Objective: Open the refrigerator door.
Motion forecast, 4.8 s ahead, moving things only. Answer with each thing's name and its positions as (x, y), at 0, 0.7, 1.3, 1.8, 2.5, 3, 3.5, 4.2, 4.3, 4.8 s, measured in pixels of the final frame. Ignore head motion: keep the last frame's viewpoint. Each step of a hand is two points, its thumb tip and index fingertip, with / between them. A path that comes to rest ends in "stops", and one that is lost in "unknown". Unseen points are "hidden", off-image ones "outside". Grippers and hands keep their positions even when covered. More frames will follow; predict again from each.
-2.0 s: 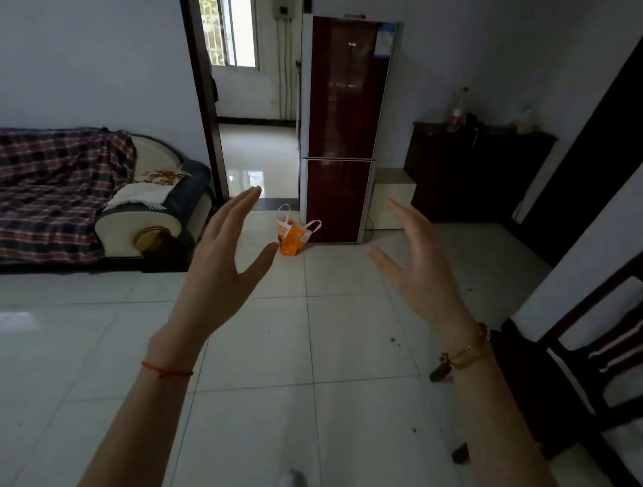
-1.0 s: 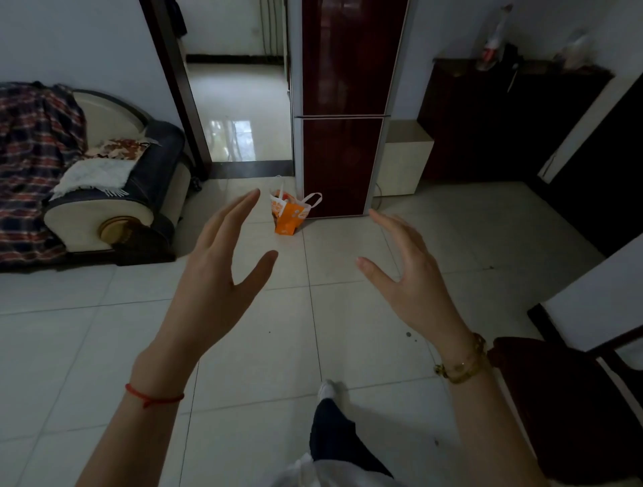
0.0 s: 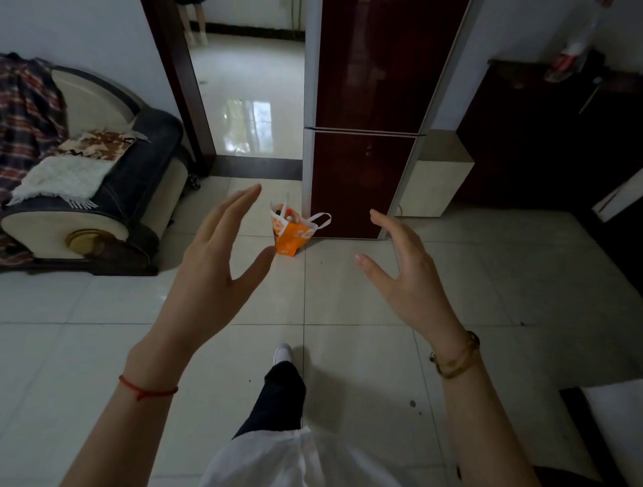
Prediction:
dark red upper refrigerator door: (382, 66) (382, 66) (382, 66) (382, 66) (402, 22) (401, 23) (404, 47) (445, 77) (452, 80) (480, 89)
left hand: (273, 250)/(256, 188) (258, 112)/(249, 75) (279, 77)/(273, 48) (300, 45)/(292, 21) (311, 26)/(307, 11) (310, 32)/(309, 22) (324, 32)/(330, 22) (350, 28)/(358, 18) (355, 28)/(364, 18) (391, 44)/(404, 25)
right hand: (358, 255)/(371, 212) (307, 125)/(320, 101) (313, 86)/(323, 69) (323, 50)/(331, 35) (316, 31)/(328, 14) (313, 30)/(331, 11) (324, 27)/(353, 20) (368, 54)/(387, 43) (376, 56)/(394, 46) (426, 70)/(456, 47)

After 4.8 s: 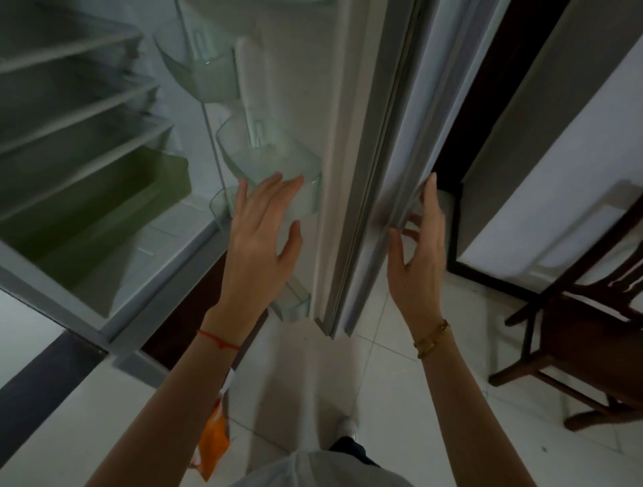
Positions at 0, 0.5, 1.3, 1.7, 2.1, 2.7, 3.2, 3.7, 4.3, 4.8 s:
dark red upper refrigerator door: (327, 156) (353, 129) (351, 111) (336, 88) (322, 75) (300, 70) (288, 73) (290, 76) (303, 94) (303, 94)
left hand: (290, 220)/(292, 182) (360, 183)/(369, 157) (422, 135)/(428, 109) (429, 110)/(432, 88) (426, 91)/(422, 72) (412, 69)/(409, 55) (404, 64)/(400, 50) (407, 67)/(403, 52) (422, 72)/(411, 53) (408, 126)/(395, 109)
right hand: (395, 226)/(433, 184) (448, 178)/(481, 138) (454, 126)/(491, 89) (449, 97)/(473, 67) (435, 80)/(451, 53) (414, 62)/(420, 39) (405, 56)/(408, 33) (410, 59)/(413, 35) (426, 74)/(424, 52) (420, 111)/(407, 92)

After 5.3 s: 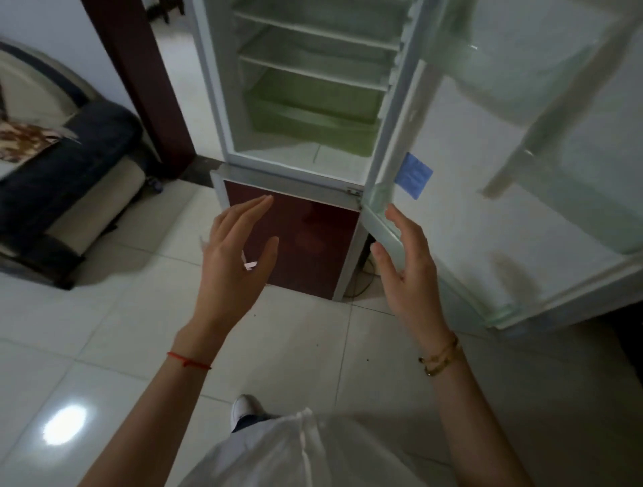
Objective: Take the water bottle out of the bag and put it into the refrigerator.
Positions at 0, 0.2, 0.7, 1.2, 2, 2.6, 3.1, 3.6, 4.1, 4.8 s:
orange bag with white handles: (249, 265) (249, 265) (249, 265) (249, 265) (223, 263) (233, 277) (235, 278) (227, 274) (222, 277) (214, 250)
red-capped water bottle: hidden hidden hidden hidden hidden hidden hidden (199, 255) (189, 236) (165, 182)
red-capped water bottle: hidden hidden hidden hidden hidden hidden hidden (215, 232) (199, 219) (185, 167)
green-capped water bottle: (215, 251) (215, 251) (215, 251) (215, 251) (215, 251) (215, 251) (215, 251) (214, 248) (202, 243) (197, 196)
white-capped water bottle: (223, 261) (223, 261) (223, 261) (223, 261) (223, 261) (223, 261) (223, 261) (218, 251) (209, 243) (198, 202)
red-capped water bottle: hidden hidden hidden hidden hidden hidden hidden (219, 254) (209, 238) (179, 190)
left hand: (275, 238)/(269, 200) (212, 230)/(205, 193) (131, 228)/(128, 199) (140, 204)/(139, 186) (190, 229)/(188, 222) (218, 245)/(214, 238) (219, 254)/(212, 254) (201, 238)/(199, 242) (184, 221)/(185, 225) (157, 145)/(166, 157)
right hand: (376, 243)/(389, 208) (308, 234)/(323, 200) (224, 230)/(235, 204) (216, 204)/(224, 191) (237, 244)/(245, 241) (250, 268)/(257, 271) (241, 264)/(238, 262) (230, 251)/(231, 253) (220, 230)/(220, 234) (224, 200)/(217, 197)

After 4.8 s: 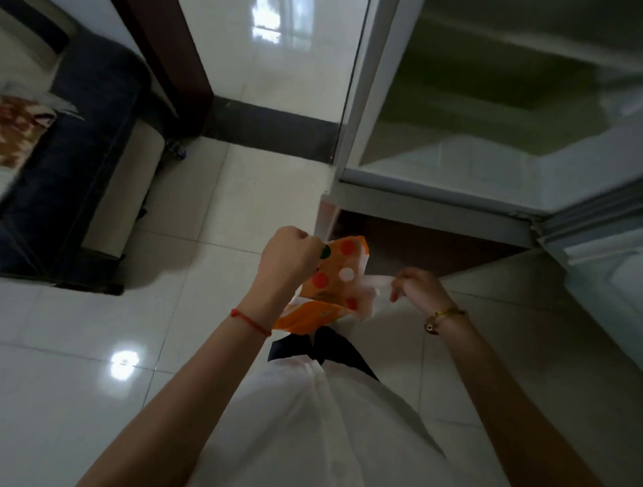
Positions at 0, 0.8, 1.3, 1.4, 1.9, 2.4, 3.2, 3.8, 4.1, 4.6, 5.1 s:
orange bag with white handles: (323, 293) (481, 391) outside outside outside outside outside outside outside outside outside
red-capped water bottle: (320, 284) (513, 398) outside outside (607, 412) outside outside outside outside stops
red-capped water bottle: (344, 254) (591, 413) outside outside outside outside outside outside outside (641, 373) outside
green-capped water bottle: (323, 255) (482, 341) outside outside outside outside outside outside outside outside hidden
white-capped water bottle: (343, 280) (511, 405) hidden hidden hidden hidden hidden hidden hidden hidden hidden
left hand: (321, 247)/(325, 253) (557, 328)/(569, 339) outside outside outside outside outside outside outside outside outside
right hand: (395, 289)/(393, 295) (551, 408)/(542, 419) outside outside/(639, 430) (589, 399)/(601, 396) outside outside outside outside/(641, 369) (601, 350)/(586, 349) outside

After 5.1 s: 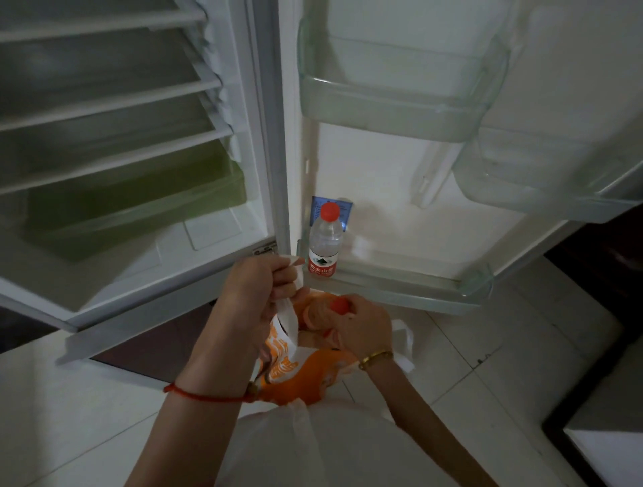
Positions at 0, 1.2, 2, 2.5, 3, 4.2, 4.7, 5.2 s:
orange bag with white handles: (301, 362) (315, 357) (319, 377) (313, 388) (327, 367) (331, 344) (325, 361) (315, 362)
red-capped water bottle: (323, 313) (356, 251) stops
green-capped water bottle: hidden (330, 337) (333, 345) (332, 336) (398, 303) (393, 259) stops
white-capped water bottle: hidden hidden hidden hidden (354, 350) (360, 325) (346, 340) (344, 334)
left hand: (290, 261)/(308, 263) (301, 266)/(313, 265) (321, 275)/(330, 271) (303, 281)/(321, 282) (333, 270)/(346, 265) (329, 253)/(342, 248) (334, 261)/(350, 258) (301, 256)/(327, 255)
right hand: (325, 307)/(336, 303) (352, 219)/(378, 217) (321, 352)/(330, 340) (336, 324)/(353, 341) (408, 269)/(429, 276) (373, 290)/(395, 303) (361, 336)/(372, 342) (358, 320)/(370, 332)

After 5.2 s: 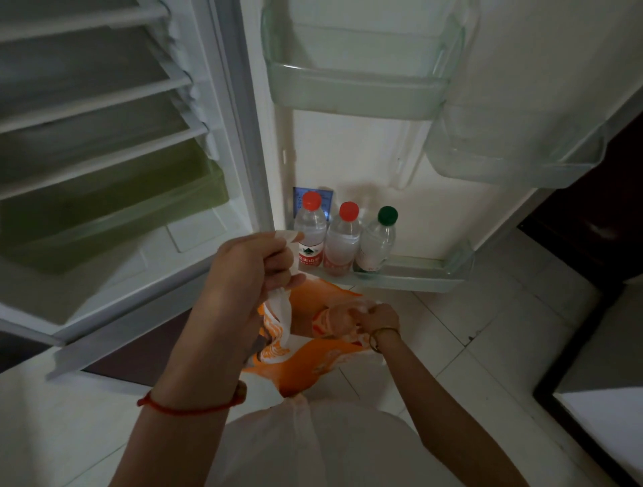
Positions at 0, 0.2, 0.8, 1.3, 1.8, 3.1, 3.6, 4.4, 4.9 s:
orange bag with white handles: (306, 341) (306, 341) (321, 342) (356, 327) (416, 334) (481, 347) (489, 362) (465, 358) (449, 343)
white-capped water bottle: (337, 320) (334, 313) (359, 299) (441, 264) (443, 238) (431, 245) stops
red-capped water bottle: hidden hidden hidden hidden (454, 339) hidden hidden (430, 313) (516, 248)
left hand: (284, 240)/(310, 238) (285, 246)/(310, 241) (336, 237)/(344, 236) (356, 234)/(369, 238) (391, 240)/(406, 241) (433, 255)/(475, 266) (431, 270)/(487, 293) (413, 272)/(428, 273) (419, 279)/(442, 289)
right hand: (349, 306)/(362, 316) (343, 299)/(354, 306) (366, 285)/(374, 274) (456, 246)/(468, 228) (451, 216)/(454, 203) (414, 323)/(399, 315) (390, 329)/(379, 336) (425, 301)/(433, 290) (522, 226)/(551, 230)

